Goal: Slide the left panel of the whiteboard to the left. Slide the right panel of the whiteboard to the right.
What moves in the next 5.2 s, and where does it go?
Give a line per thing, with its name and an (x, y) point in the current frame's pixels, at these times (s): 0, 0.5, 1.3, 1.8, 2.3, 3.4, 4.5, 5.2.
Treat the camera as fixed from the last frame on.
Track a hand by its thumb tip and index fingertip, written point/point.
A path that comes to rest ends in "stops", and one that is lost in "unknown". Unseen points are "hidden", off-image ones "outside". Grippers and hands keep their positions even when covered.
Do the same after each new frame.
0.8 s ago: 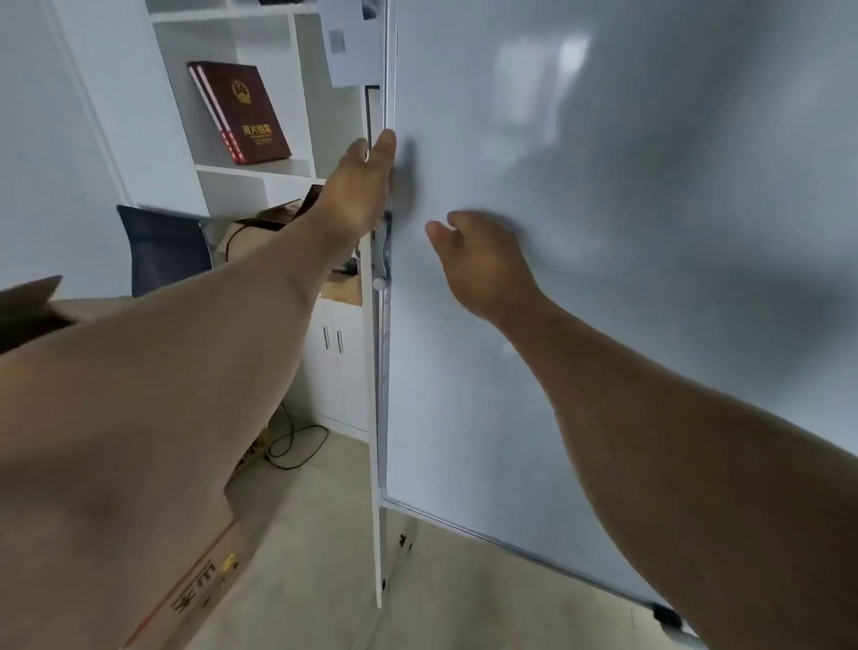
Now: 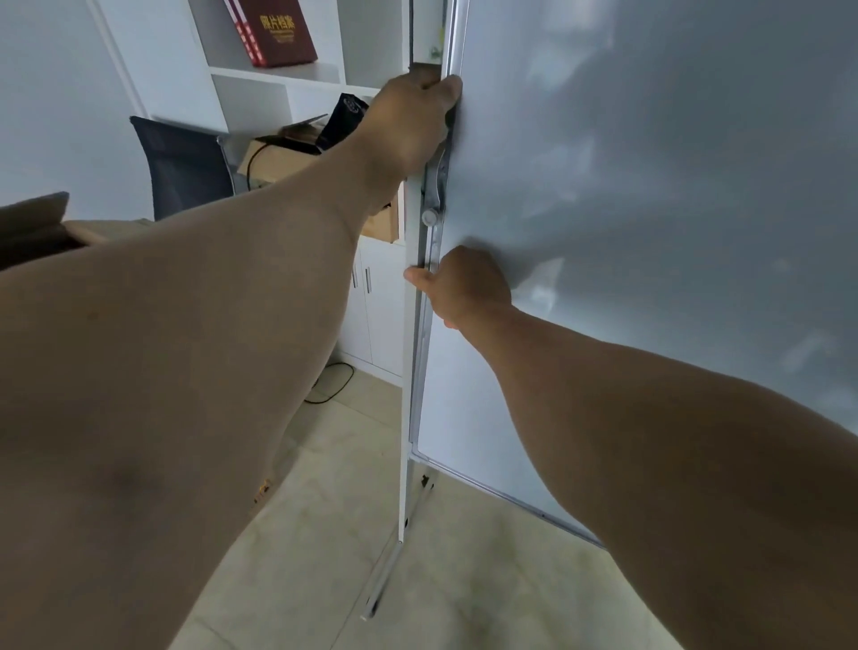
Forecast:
white rolling whiteboard on a stand: (657, 241) (653, 224) (678, 194) (695, 188) (711, 190) outside outside outside
left hand: (447, 83)/(451, 115) (460, 68)/(475, 96) (537, 62)/(548, 77) (557, 63)/(563, 77) (570, 63)/(578, 83) unknown
right hand: (410, 269)/(444, 295) (427, 259)/(448, 281) (495, 215)/(506, 239) (512, 206)/(524, 227) (523, 204)/(539, 225) unknown

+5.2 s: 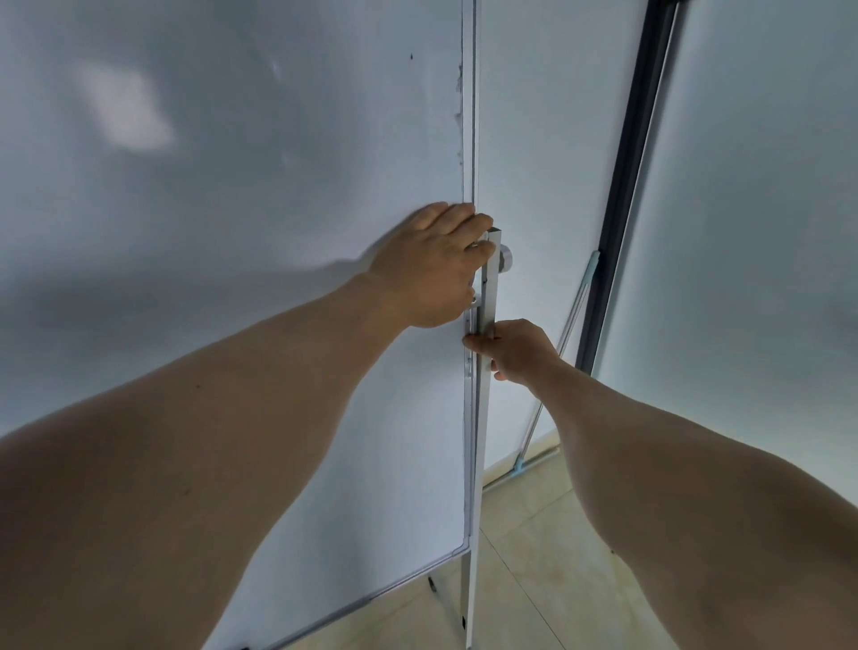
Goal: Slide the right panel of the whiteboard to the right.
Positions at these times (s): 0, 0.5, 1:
white rolling whiteboard on a stand: (214, 268) (210, 267) (116, 275)
left hand: (471, 282)/(485, 237) (463, 270)/(475, 229) (403, 290)/(415, 252)
right hand: (461, 340)/(476, 352) (454, 327)/(466, 337) (456, 322)/(483, 329)

